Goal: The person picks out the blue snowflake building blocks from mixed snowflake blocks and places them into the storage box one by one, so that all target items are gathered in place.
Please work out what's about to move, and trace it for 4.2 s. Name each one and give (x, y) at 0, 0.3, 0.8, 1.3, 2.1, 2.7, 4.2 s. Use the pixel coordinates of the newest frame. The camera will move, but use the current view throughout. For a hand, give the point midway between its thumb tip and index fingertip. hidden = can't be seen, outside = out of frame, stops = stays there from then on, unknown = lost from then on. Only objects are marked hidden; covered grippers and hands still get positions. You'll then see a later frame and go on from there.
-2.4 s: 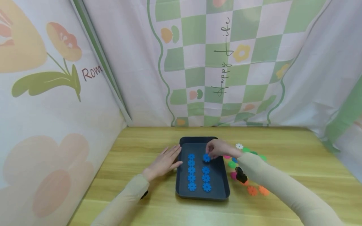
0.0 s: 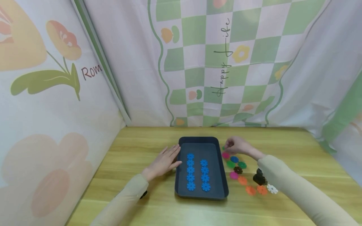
blue snowflake block: (234, 159) (234, 159) (234, 159) (234, 158) (233, 154) (224, 145) (204, 155)
right hand: (233, 151) (241, 154) (244, 159) (244, 160) (241, 153) (232, 144) (213, 152)

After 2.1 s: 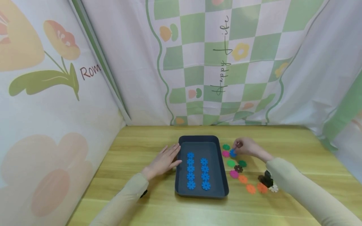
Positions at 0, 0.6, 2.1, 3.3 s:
blue snowflake block: (233, 153) (224, 143) (204, 154) (203, 155)
right hand: (242, 151) (232, 142) (213, 151) (213, 150)

